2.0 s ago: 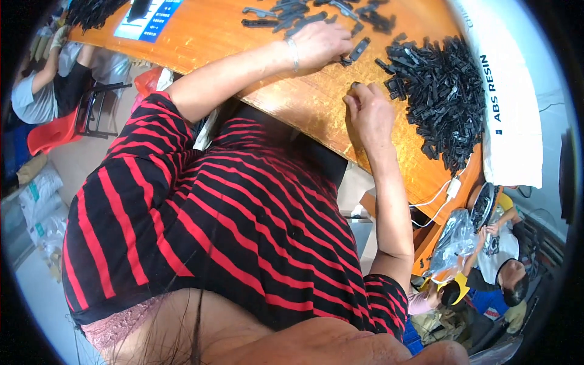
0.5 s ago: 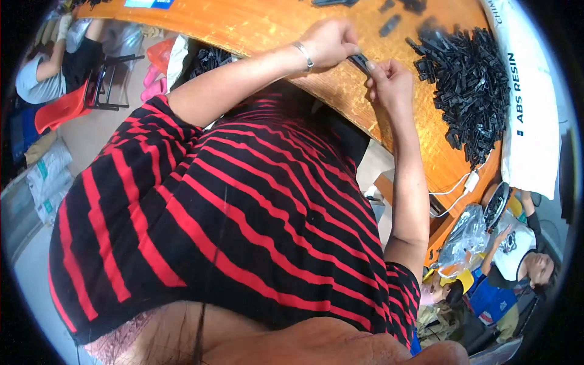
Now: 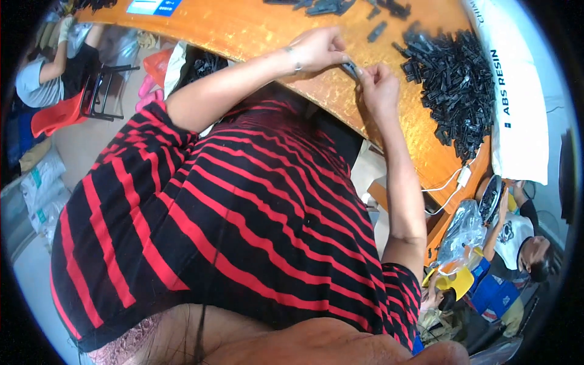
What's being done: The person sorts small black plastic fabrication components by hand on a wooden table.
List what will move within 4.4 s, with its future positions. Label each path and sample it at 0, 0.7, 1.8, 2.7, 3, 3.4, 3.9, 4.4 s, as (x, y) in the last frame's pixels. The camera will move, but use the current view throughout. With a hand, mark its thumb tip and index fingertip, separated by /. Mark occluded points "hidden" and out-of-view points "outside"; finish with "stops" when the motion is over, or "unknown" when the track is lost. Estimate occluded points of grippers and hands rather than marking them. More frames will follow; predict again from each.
long black plastic piece: hidden hidden (363, 39) (353, 62) (354, 59) (356, 63) (352, 68) hidden
small black plastic clip: hidden (411, 67) (350, 63) (350, 63) (350, 63) (356, 66) (353, 72) hidden
left hand: (345, 55)/(337, 51) (195, 68)/(201, 56) (357, 40)/(360, 32) (349, 49)/(341, 46) (353, 47)/(345, 45) (349, 51)/(342, 48) (349, 55)/(342, 48) (191, 53)/(191, 48)
right hand: (360, 71)/(365, 77) (413, 72)/(419, 70) (375, 51)/(372, 55) (361, 63)/(363, 70) (363, 61)/(364, 69) (362, 62)/(366, 69) (358, 69)/(362, 75) (411, 75)/(418, 71)

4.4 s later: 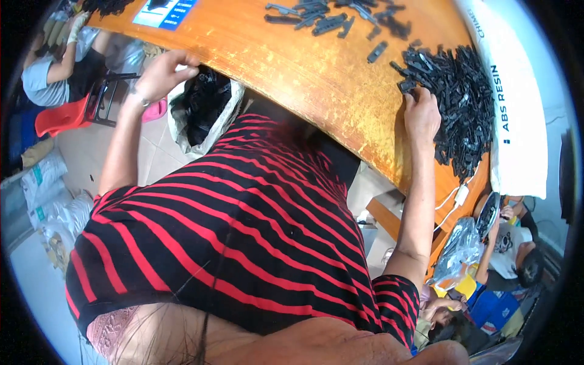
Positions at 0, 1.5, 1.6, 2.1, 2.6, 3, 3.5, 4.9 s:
long black plastic piece: hidden (337, 50) (339, 56) (340, 78) (339, 84) (338, 86) (229, 85) hidden
small black plastic clip: (407, 88) (335, 83) (329, 81) (334, 82) (338, 87) (339, 90) (232, 88) hidden
left hand: (193, 71)/(193, 66) (326, 48)/(320, 43) (325, 51)/(319, 46) (337, 69)/(331, 64) (334, 73)/(324, 68) (333, 76)/(324, 69) (225, 78)/(218, 78) (341, 43)/(339, 34)
right hand: (409, 95)/(416, 90) (343, 84)/(347, 84) (337, 81)/(341, 81) (348, 79)/(350, 85) (345, 84)/(349, 92) (344, 88)/(352, 98) (369, 79)/(371, 80) (397, 56)/(397, 52)

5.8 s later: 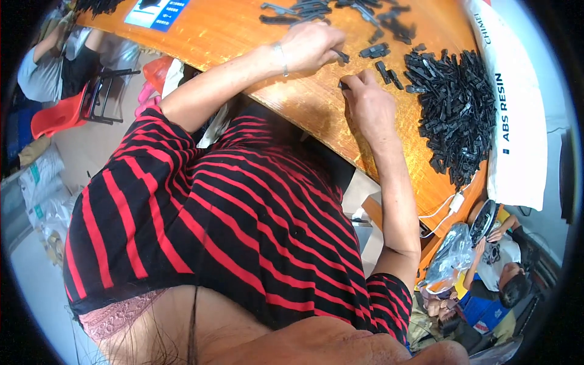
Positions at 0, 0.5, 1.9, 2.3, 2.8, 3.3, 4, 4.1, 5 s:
long black plastic piece: (341, 56) (329, 57) (350, 82) (369, 78) (358, 79) (351, 82) (340, 78) (342, 77) hidden
small black plastic clip: (344, 85) (339, 79) (348, 88) (348, 88) (348, 88) (348, 88) (364, 100) (365, 100) hidden
left hand: (334, 56)/(333, 47) (341, 61)/(339, 45) (343, 71)/(335, 65) (351, 70)/(346, 62) (345, 72)/(350, 64) (345, 69)/(339, 67) (334, 69)/(325, 66) (336, 66)/(327, 63) (184, 88)/(184, 78)
right hand: (347, 92)/(348, 82) (347, 86)/(351, 86) (355, 82)/(360, 91) (378, 84)/(379, 93) (369, 85)/(371, 94) (357, 82)/(360, 89) (347, 81)/(355, 89) (346, 82)/(354, 93) (386, 81)/(391, 80)

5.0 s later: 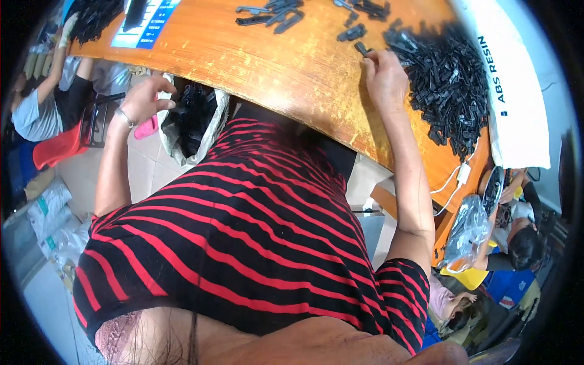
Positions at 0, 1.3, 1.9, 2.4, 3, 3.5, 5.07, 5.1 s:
long black plastic piece: (351, 34) (339, 54) (332, 69) (331, 68) (286, 88) hidden hidden hidden
small black plastic clip: (362, 49) (329, 70) (329, 72) (330, 71) (286, 91) hidden hidden hidden
long black plastic piece: hidden hidden hidden hidden (286, 23) (286, 23) (320, 49) (320, 52)
small black plastic clip: (371, 51) (371, 51) (371, 51) (371, 51) (371, 51) (355, 41) (316, 60) (316, 60)
left hand: (173, 100)/(173, 90) (336, 50)/(341, 35) (326, 58)/(319, 55) (324, 58)/(315, 52) (276, 83)/(279, 88) (264, 35)/(261, 27) (313, 43)/(314, 36) (312, 45)/(314, 39)
right hand: (367, 60)/(372, 59) (351, 56)/(348, 59) (334, 65)/(343, 74) (333, 66)/(347, 72) (285, 90)/(290, 95) (363, 44)/(362, 42) (333, 51)/(334, 56) (332, 53)/(334, 57)

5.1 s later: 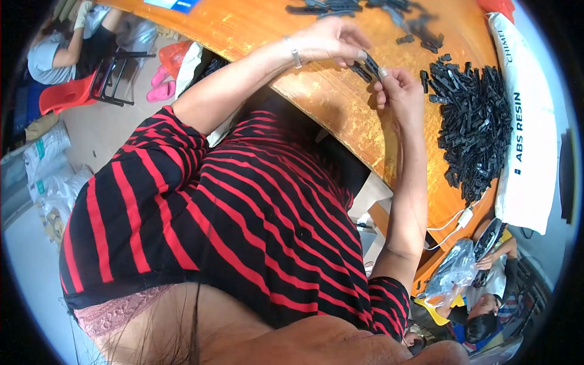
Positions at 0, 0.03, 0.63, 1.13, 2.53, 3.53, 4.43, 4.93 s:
long black plastic piece: (371, 64) (370, 67) (362, 70) (363, 72) hidden hidden hidden hidden
long black plastic piece: hidden hidden hidden hidden (356, 28) (351, 66) (351, 69) (341, 80)
small black plastic clip: (424, 81) (424, 81) (424, 81) (424, 81) (424, 81) (424, 81) (351, 72) (343, 82)
left hand: (364, 55)/(366, 48) (363, 57)/(364, 51) (354, 60)/(348, 56) (354, 61)/(346, 55) (340, 29)/(330, 24) (353, 55)/(347, 55) (345, 56)/(337, 53) (339, 76)/(337, 78)
right hand: (381, 69)/(380, 73) (379, 70)/(380, 75) (369, 71)/(373, 78) (370, 71)/(376, 80) (351, 58)/(367, 44) (359, 66)/(365, 73) (355, 68)/(369, 76) (346, 80)/(358, 82)

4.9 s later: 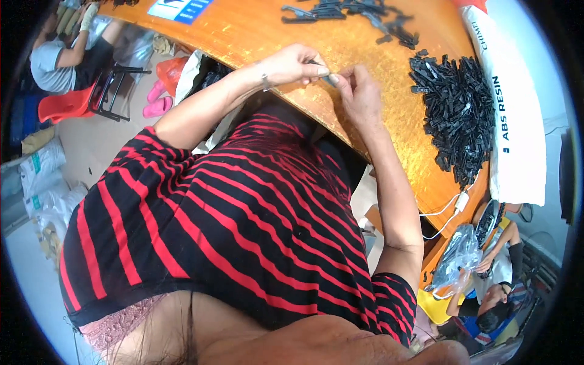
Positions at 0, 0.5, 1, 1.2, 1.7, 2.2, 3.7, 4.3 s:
long black plastic piece: (298, 20) (298, 20) (308, 25) (317, 31) (341, 65) (337, 67) (338, 73) (335, 79)
small black plastic clip: hidden (411, 79) (360, 64) (331, 67) (336, 70) (336, 71) (339, 77) (337, 85)
left hand: (327, 74)/(325, 77) (237, 46)/(236, 45) (298, 24)/(293, 19) (302, 28)/(298, 22) (336, 58)/(332, 57) (330, 59)/(324, 58) (332, 77)/(334, 68) (332, 80)/(338, 72)
right hand: (333, 77)/(344, 79) (417, 86)/(418, 78) (365, 71)/(366, 64) (340, 72)/(341, 69) (350, 68)/(349, 71) (344, 68)/(350, 74) (343, 85)/(350, 75) (343, 82)/(338, 83)

